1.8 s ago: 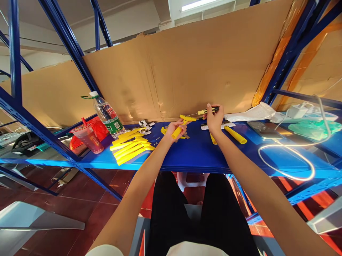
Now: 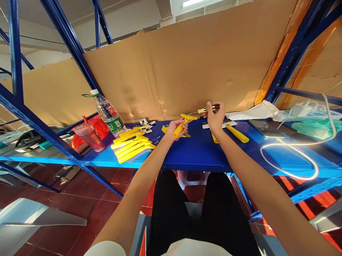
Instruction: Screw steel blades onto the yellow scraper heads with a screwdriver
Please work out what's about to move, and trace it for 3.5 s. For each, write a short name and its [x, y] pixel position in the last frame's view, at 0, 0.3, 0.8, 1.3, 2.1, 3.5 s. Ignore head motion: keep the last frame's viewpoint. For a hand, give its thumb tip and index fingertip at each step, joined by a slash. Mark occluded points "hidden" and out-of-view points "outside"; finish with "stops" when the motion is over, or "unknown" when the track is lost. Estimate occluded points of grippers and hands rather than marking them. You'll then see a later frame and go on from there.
right hand: [209, 101]/[212, 105] [208, 102]/[211, 104] [207, 102]/[211, 103] [206, 103]/[211, 104] [200, 108]/[205, 106] [203, 106]/[209, 103]

